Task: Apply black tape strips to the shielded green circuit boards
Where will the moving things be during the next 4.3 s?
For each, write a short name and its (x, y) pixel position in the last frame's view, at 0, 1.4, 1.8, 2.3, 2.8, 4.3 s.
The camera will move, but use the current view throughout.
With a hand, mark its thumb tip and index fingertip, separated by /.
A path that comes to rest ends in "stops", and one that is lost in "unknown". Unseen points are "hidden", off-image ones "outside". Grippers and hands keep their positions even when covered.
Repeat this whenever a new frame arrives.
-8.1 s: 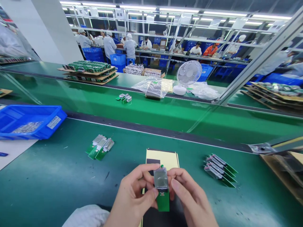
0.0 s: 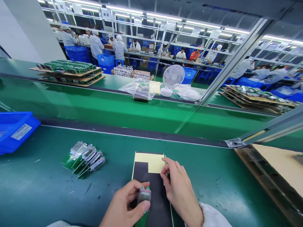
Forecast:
shielded green circuit board: (143, 203) (142, 191) (142, 192) (141, 193) (141, 193) (146, 192)
left hand: (152, 201)/(147, 196) (147, 210)/(145, 168) (146, 205)/(144, 169) (148, 191)/(145, 172) (146, 195)/(146, 174) (148, 195)/(146, 172)
right hand: (166, 173)/(160, 163) (154, 193)/(160, 181) (153, 193)/(160, 181) (152, 192)/(159, 182) (146, 192)/(147, 191) (152, 188)/(151, 190)

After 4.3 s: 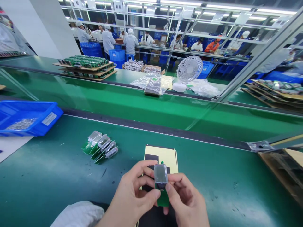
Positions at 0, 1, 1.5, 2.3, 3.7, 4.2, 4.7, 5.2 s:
shielded green circuit board: (161, 183) (162, 188) (157, 189) (226, 155) (222, 157) stops
black tape strip: (161, 186) (163, 193) (159, 191) hidden hidden hidden hidden hidden
black tape strip: hidden hidden hidden hidden hidden (164, 160) (160, 167) (152, 179)
left hand: (161, 186)/(159, 165) (162, 194)/(161, 171) (159, 189)/(156, 170) (149, 196)/(162, 173) (157, 209)/(164, 183) (158, 210)/(163, 184) (152, 184)/(153, 170) (142, 174)/(145, 170)
right hand: (165, 180)/(163, 182) (162, 188)/(166, 191) (163, 187)/(163, 189) (217, 155)/(217, 154) (167, 161)/(160, 151) (165, 157)/(160, 150) (166, 159)/(168, 158) (159, 175)/(160, 184)

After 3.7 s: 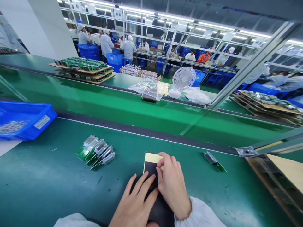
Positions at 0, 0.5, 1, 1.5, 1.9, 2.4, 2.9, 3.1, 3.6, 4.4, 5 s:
shielded green circuit board: hidden hidden hidden (105, 160) (108, 155) (146, 184) (150, 188) stops
black tape strip: hidden (161, 165) (158, 173) (150, 185) (160, 179) (160, 187) (151, 192) stops
left hand: (154, 216)/(161, 189) (155, 217)/(160, 190) (150, 190)/(150, 176) (140, 180)/(143, 176) (108, 159)/(113, 161) (150, 179)/(148, 161) (149, 209)/(153, 166) (150, 209)/(153, 166) (156, 190)/(154, 167) (154, 189)/(153, 170) (155, 189)/(153, 166)
right hand: (163, 166)/(157, 156) (162, 162)/(157, 155) (163, 164)/(165, 164) (156, 181)/(158, 190) (165, 176)/(169, 185) (163, 185)/(167, 194) (157, 189)/(158, 200) (157, 188)/(158, 199) (158, 188)/(158, 197) (154, 187)/(155, 188) (156, 188)/(156, 190)

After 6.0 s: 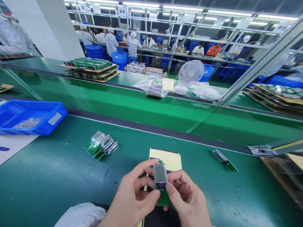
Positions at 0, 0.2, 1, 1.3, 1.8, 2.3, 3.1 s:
shielded green circuit board: (161, 183) (158, 181) (160, 185) (158, 186) (159, 190) (176, 177) (223, 162)
black tape strip: (161, 185) (159, 186) (161, 188) (159, 187) (159, 191) hidden hidden
left hand: (164, 189)/(161, 163) (162, 189)/(159, 163) (161, 188)/(159, 166) (161, 184)/(157, 165) (162, 186)/(159, 170) (159, 185)/(152, 158) (151, 177)/(157, 174)
right hand: (165, 180)/(165, 183) (161, 185)/(164, 184) (161, 187)/(164, 186) (161, 187)/(163, 185) (163, 184)/(163, 188) (180, 175)/(184, 178) (223, 156)/(225, 158)

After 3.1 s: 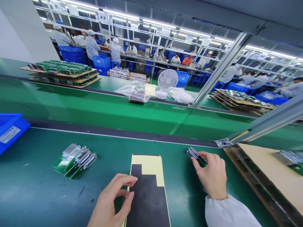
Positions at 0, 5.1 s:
shielded green circuit board: (195, 158) (187, 159)
left hand: (131, 187)/(137, 182) (138, 198)/(139, 177)

